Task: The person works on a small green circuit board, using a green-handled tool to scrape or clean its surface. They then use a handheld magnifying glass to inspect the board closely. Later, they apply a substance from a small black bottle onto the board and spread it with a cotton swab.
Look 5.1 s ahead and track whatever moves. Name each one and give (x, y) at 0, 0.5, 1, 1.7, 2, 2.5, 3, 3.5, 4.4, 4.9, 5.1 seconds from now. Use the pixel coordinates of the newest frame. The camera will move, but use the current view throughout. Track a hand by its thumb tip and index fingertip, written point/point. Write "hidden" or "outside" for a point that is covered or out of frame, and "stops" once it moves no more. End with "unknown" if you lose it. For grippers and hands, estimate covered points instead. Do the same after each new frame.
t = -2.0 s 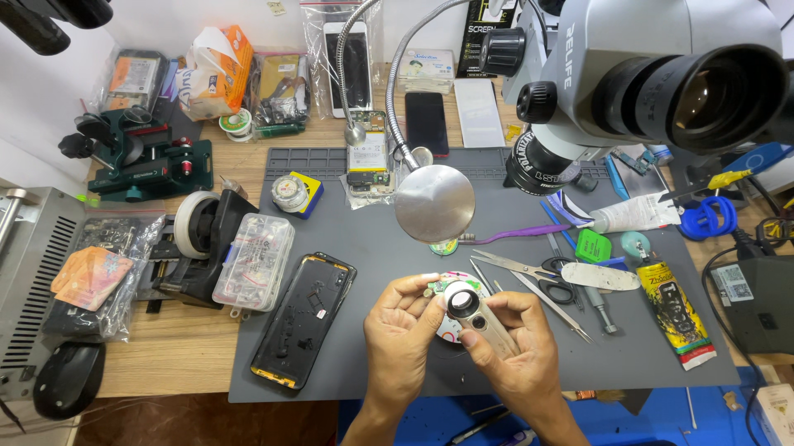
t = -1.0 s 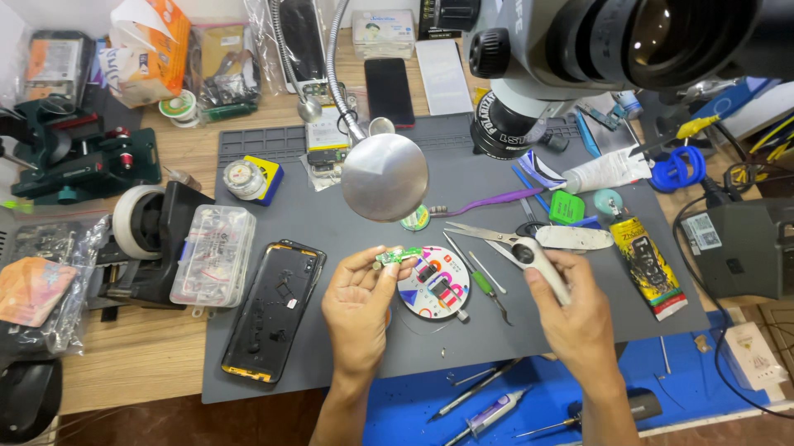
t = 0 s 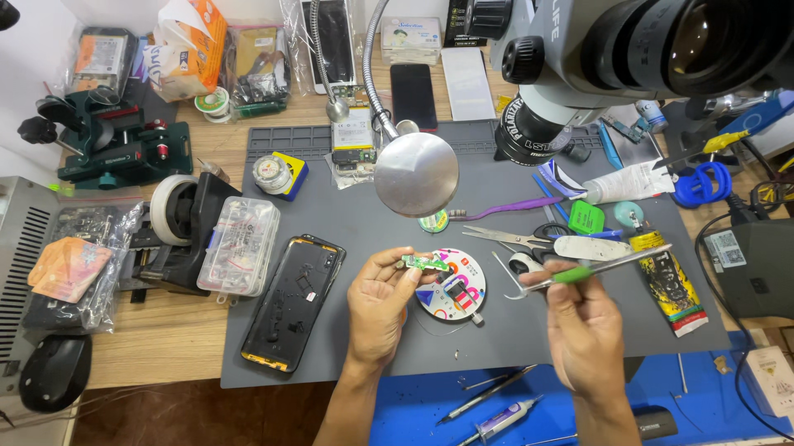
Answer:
green-handled scraper knife: (577, 274) (517, 285) (501, 296) (498, 297) (497, 297) (495, 301) (499, 297) (504, 292) (508, 289) (503, 296) (499, 300)
right hand: (557, 288)/(550, 267) (480, 276)/(476, 265) (460, 284)/(472, 279) (454, 285)/(463, 280) (453, 283)/(461, 280) (450, 287)/(463, 285) (454, 284)/(461, 280) (459, 280)/(463, 278) (464, 275)/(467, 275) (460, 284)/(467, 280) (455, 286)/(465, 283)

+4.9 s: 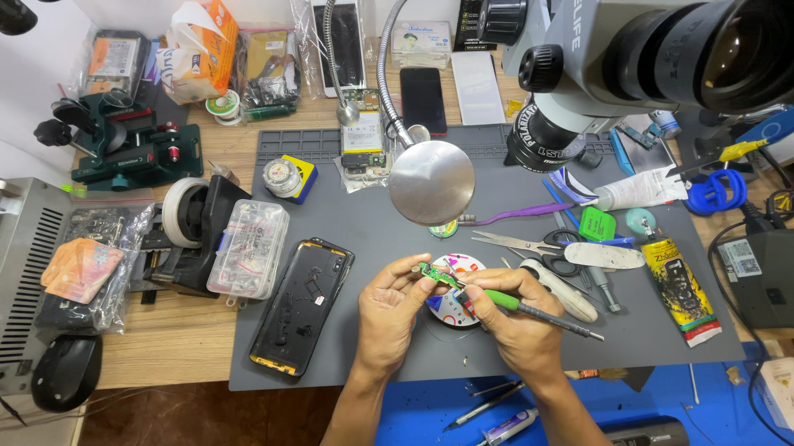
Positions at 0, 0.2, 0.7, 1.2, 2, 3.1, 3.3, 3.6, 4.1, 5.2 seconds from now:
small green circuit board: (439, 275) (439, 275) (440, 275) (438, 266) (449, 288) (438, 269) (435, 281) (434, 285) (448, 266) (446, 264)
white handheld magnifier: (561, 291) (561, 291) (561, 291) (561, 291) (524, 289) (480, 317) (479, 327) (482, 329) (483, 320) (481, 315)
green-handled scraper knife: (515, 304) (511, 308) (529, 301) (542, 297) hidden hidden hidden hidden hidden hidden
left hand: (432, 281)/(428, 257) (433, 280)/(429, 256) (433, 281)/(431, 256) (430, 277)/(425, 258) (441, 302)/(437, 281) (431, 290)/(420, 274) (434, 298)/(428, 281) (436, 303)/(429, 285) (439, 290)/(433, 273) (441, 288)/(433, 271)
right hand: (471, 291)/(478, 287) (466, 293)/(476, 291) (489, 286)/(487, 290) (527, 296)/(528, 279) (473, 290)/(474, 280) (456, 325)/(479, 289) (455, 337)/(477, 304) (456, 341)/(476, 305) (456, 332)/(483, 297) (457, 329)/(481, 292)

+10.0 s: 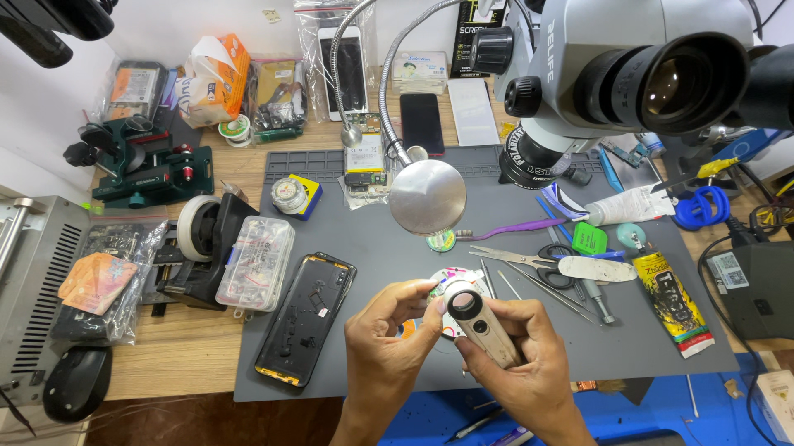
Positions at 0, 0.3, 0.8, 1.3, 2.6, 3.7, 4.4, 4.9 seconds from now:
small green circuit board: (444, 284) (445, 284) (445, 284) (445, 284) (450, 281) (420, 287) (396, 279) (401, 277)
white handheld magnifier: (481, 327) (481, 327) (480, 326) (479, 325) (478, 325) (479, 210) (497, 190) (497, 190)
green-handled scraper knife: hidden hidden hidden hidden hidden (504, 319) (569, 300) (572, 299)
left hand: (442, 304)/(437, 287) (443, 303)/(438, 287) (443, 303)/(438, 285) (442, 305)/(437, 284) (442, 302)/(441, 286) (409, 303)/(405, 289) (389, 295)/(383, 286) (392, 289)/(386, 286)
right hand: (460, 347)/(486, 311) (460, 347)/(486, 311) (460, 345)/(486, 311) (460, 346)/(486, 312) (458, 343)/(483, 307) (482, 236)/(491, 206) (564, 298)/(571, 297) (537, 298)/(542, 300)

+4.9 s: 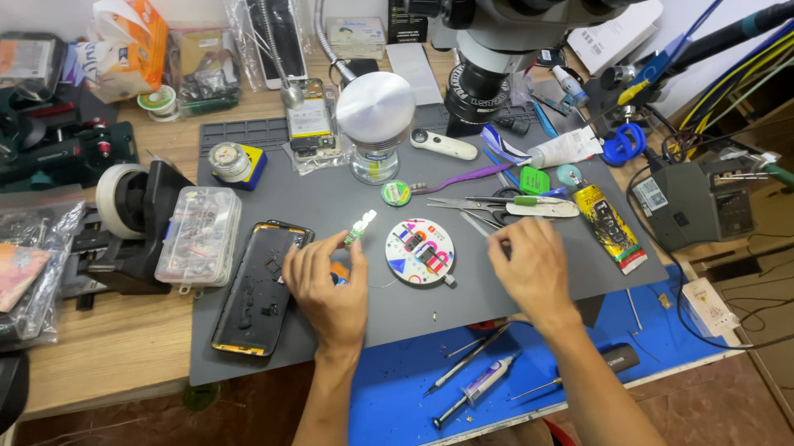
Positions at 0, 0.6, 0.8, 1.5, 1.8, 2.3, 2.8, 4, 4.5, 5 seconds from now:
small green circuit board: (360, 228) (362, 235) (364, 238) (378, 242) (379, 243) (381, 242) (381, 245) (407, 258) stops
green-handled scraper knife: (524, 201) (524, 201) (524, 201) (524, 201) (524, 201) (501, 217) (509, 196) stops
flat white oblong piece: (543, 208) (543, 208) (543, 208) (543, 208) (543, 208) (557, 211) hidden (576, 240) stops
long metal tweezers: (509, 230) (509, 230) (509, 230) (509, 230) (509, 230) (481, 211) (524, 194) stops
thin metal pick: (478, 227) (458, 215) (458, 215) hidden hidden hidden hidden hidden hidden hidden
left hand: (352, 241)/(345, 238) (354, 251)/(349, 245) (354, 254)/(348, 247) (363, 258)/(360, 251) (365, 260)/(362, 253) (367, 259)/(364, 251) (370, 262)/(367, 254) (393, 270)/(393, 260) stops
right hand: (494, 239)/(499, 242) (415, 286)/(436, 219) (460, 273)/(466, 232) (533, 229)/(534, 213) (548, 230)/(553, 223) (498, 227)/(506, 229) (525, 219)/(536, 198) (419, 256)/(404, 251) (413, 274)/(417, 254) (421, 263)/(419, 249)

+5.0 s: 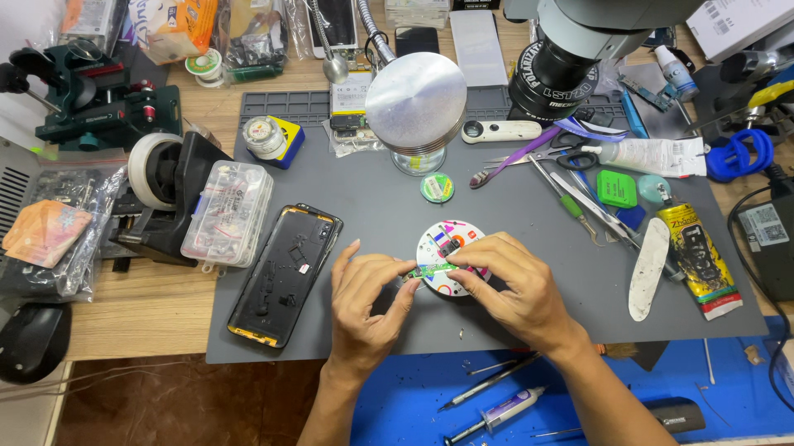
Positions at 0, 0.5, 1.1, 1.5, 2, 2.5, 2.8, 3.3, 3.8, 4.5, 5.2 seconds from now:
small green circuit board: (432, 269) (432, 270) (433, 267) (434, 266) (433, 268) (432, 267) (433, 266) (462, 263) stops
small black bottle: hidden hidden hidden hidden hidden hidden hidden hidden hidden (598, 103) (517, 306)
left hand: (416, 278)/(414, 268) (414, 278)/(414, 268) (420, 281)/(411, 263) (415, 278)/(409, 263) (416, 278)/(410, 269) (414, 276)/(408, 268) (417, 277)/(409, 268) (401, 272)/(402, 270) (437, 290)/(440, 298) (425, 287)/(435, 289) (499, 319)/(498, 293)
right hand: (451, 275)/(452, 260) (451, 276)/(451, 261) (453, 272)/(455, 256) (454, 273)/(455, 255) (452, 273)/(456, 257) (453, 273)/(454, 258) (453, 272)/(454, 257) (491, 260)/(482, 244) (611, 144)/(605, 134) (584, 124)/(591, 100) (525, 328)/(526, 302)

